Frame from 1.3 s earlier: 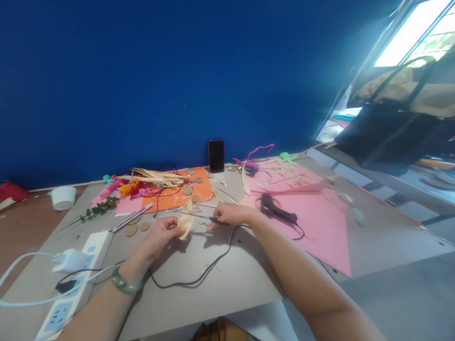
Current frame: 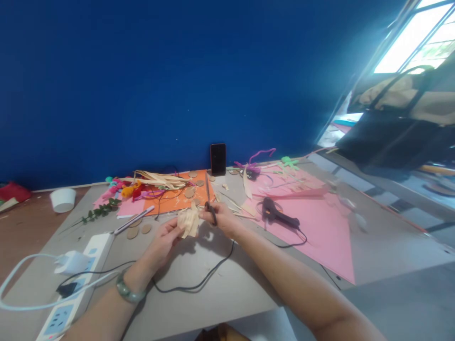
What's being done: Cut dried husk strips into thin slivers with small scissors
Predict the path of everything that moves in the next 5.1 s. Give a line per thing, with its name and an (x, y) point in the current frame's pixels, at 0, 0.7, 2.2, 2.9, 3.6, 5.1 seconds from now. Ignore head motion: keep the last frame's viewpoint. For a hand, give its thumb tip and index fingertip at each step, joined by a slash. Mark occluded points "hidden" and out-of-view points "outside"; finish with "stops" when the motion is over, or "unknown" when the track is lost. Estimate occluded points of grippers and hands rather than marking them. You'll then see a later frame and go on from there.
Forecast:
black-handled scissors: (210, 202) (208, 203) (207, 204) (199, 219) (198, 219) (203, 217)
pale dried husk piece: (189, 222) (190, 222) (190, 221) (178, 227) stops
left hand: (188, 225)/(195, 219) (188, 225)/(192, 220) (183, 221)/(182, 211) (181, 223)/(183, 223) stops
right hand: (198, 214)/(204, 217) (197, 215)/(203, 218) (196, 215)/(202, 218) (203, 235)/(218, 225) (203, 234)/(219, 224) (205, 231)/(221, 220)

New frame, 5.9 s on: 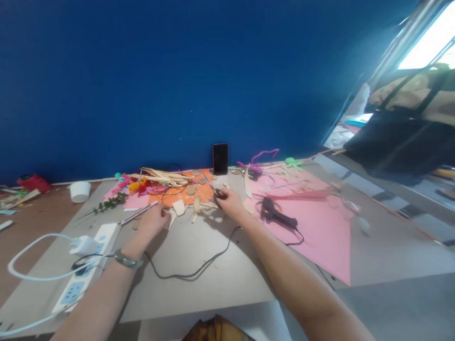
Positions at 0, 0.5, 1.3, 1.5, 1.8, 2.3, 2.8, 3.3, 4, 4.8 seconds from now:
black-handled scissors: (213, 189) (210, 193) (200, 204) (202, 205) (200, 205) (201, 203) (199, 209) (201, 204) stops
pale dried husk piece: (171, 217) (179, 207) (192, 207) (191, 210) (193, 212) (193, 209) (191, 215) (194, 211) (193, 213) (192, 214)
left hand: (169, 213)/(170, 210) (181, 208)/(174, 210) (193, 210)/(190, 211) (190, 210)/(187, 214) (170, 214)/(162, 216) (169, 221)/(169, 213) (194, 214)/(188, 215) (192, 209)/(195, 213) (194, 213)/(193, 214) (195, 212)/(194, 212)
right hand: (211, 197)/(223, 201) (205, 201)/(218, 204) (193, 211)/(204, 215) (194, 213)/(202, 214) (197, 212)/(203, 216) (196, 210)/(206, 214) (193, 216)/(202, 218) (198, 212)/(208, 214) (198, 214)/(207, 216) (194, 215)/(205, 216)

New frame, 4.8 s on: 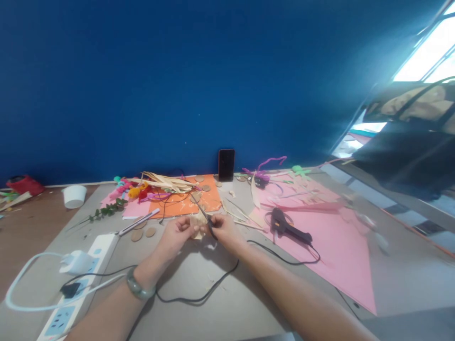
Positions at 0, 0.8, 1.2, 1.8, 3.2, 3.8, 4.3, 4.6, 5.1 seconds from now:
black-handled scissors: (207, 217) (216, 211) (218, 211) (217, 211) (213, 215) (214, 217) (214, 218) (215, 220) (214, 226)
pale dried husk piece: (198, 227) (201, 225) (200, 226) (201, 230) (199, 233) (190, 232) (188, 228) (188, 228) (190, 233)
left hand: (202, 226)/(199, 225) (202, 229)/(199, 223) (202, 231)/(199, 226) (202, 232)/(200, 230) (204, 230)/(205, 231) (195, 225)/(193, 227) (194, 222)/(194, 224) (193, 221)/(192, 225) (195, 226)/(191, 234)
right hand: (200, 228)/(212, 230) (205, 222)/(209, 223) (205, 220)/(209, 223) (205, 221)/(211, 224) (203, 224)/(209, 227) (210, 232)/(222, 225) (208, 231)/(221, 227) (212, 235)/(226, 226) (219, 244)/(230, 231)

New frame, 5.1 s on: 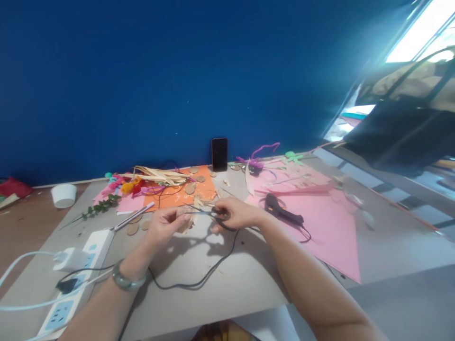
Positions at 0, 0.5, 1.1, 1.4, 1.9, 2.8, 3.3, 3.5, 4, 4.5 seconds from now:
black-handled scissors: (209, 214) (208, 214) (207, 208) (199, 211) (202, 208) (203, 208) (203, 206) (201, 211) (196, 214) (204, 207)
pale dried husk piece: (185, 223) (187, 223) (186, 217) (186, 217) (191, 210) (192, 210) (192, 210) (189, 211) (187, 217) (183, 217)
left hand: (189, 216)/(186, 224) (191, 217)/(192, 221) (189, 211)/(191, 214) (188, 211)/(189, 214) (192, 214)/(190, 213) (193, 217)/(190, 215) (193, 217)/(190, 215) (191, 215)/(193, 210) (191, 214)/(190, 222) (187, 212)/(181, 224)
right hand: (214, 231)/(224, 218) (214, 229)/(225, 218) (198, 219)/(211, 219) (188, 221)/(198, 226) (195, 217)/(202, 221) (195, 217)/(199, 219) (194, 217)/(203, 220) (192, 222)/(201, 223) (194, 226)/(199, 226) (197, 222)/(210, 215)

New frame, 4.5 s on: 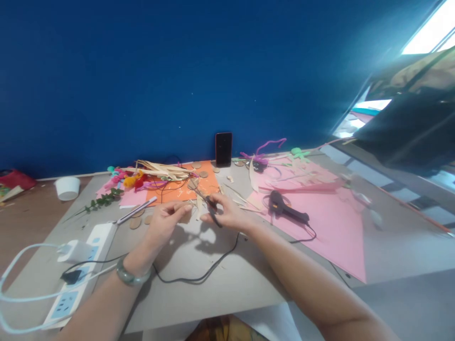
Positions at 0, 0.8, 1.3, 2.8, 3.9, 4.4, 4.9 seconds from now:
black-handled scissors: (208, 203) (207, 211) (208, 211) (222, 197) hidden hidden hidden
pale dried husk piece: (186, 212) (185, 216) (185, 217) (188, 221) (176, 207) stops
left hand: (190, 207)/(185, 220) (189, 214)/(190, 215) (192, 214)/(192, 216) (194, 213)/(190, 222) (179, 197)/(179, 201) (179, 200)/(179, 201) (179, 201)/(180, 198)
right hand: (200, 217)/(214, 210) (214, 227)/(227, 216) (215, 226)/(231, 215) (217, 209)/(226, 206) unknown

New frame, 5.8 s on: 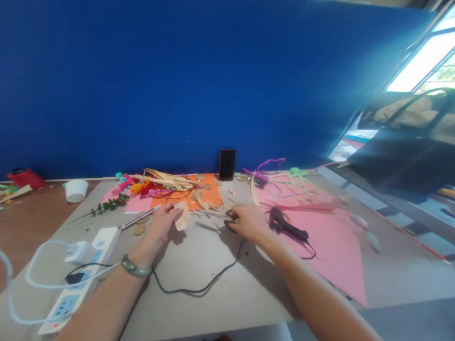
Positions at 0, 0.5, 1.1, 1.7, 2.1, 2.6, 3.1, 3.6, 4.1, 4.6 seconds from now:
black-handled scissors: (225, 217) (213, 222) (225, 211) (218, 215) (217, 219) (223, 213) (221, 217) (220, 216) (226, 210) (210, 226)
pale dried husk piece: (182, 216) (198, 227) (189, 223) (198, 226) (205, 225) (206, 224) (205, 224) (205, 222) (200, 220) (192, 215)
left hand: (185, 208)/(183, 206) (201, 220)/(197, 214) (191, 216)/(194, 207) (200, 220)/(196, 204) (207, 226)/(204, 212) (206, 225)/(204, 223) (205, 225)/(201, 220) (208, 228)/(204, 227) (199, 225)/(192, 224) (193, 221)/(188, 220)
right hand: (230, 221)/(233, 219) (207, 228)/(212, 231) (215, 219)/(219, 223) (210, 223)/(215, 226) (208, 228)/(215, 232) (212, 222)/(215, 227) (210, 224)/(214, 230) (210, 223)/(215, 229) (216, 216)/(218, 221) (213, 227)/(215, 227)

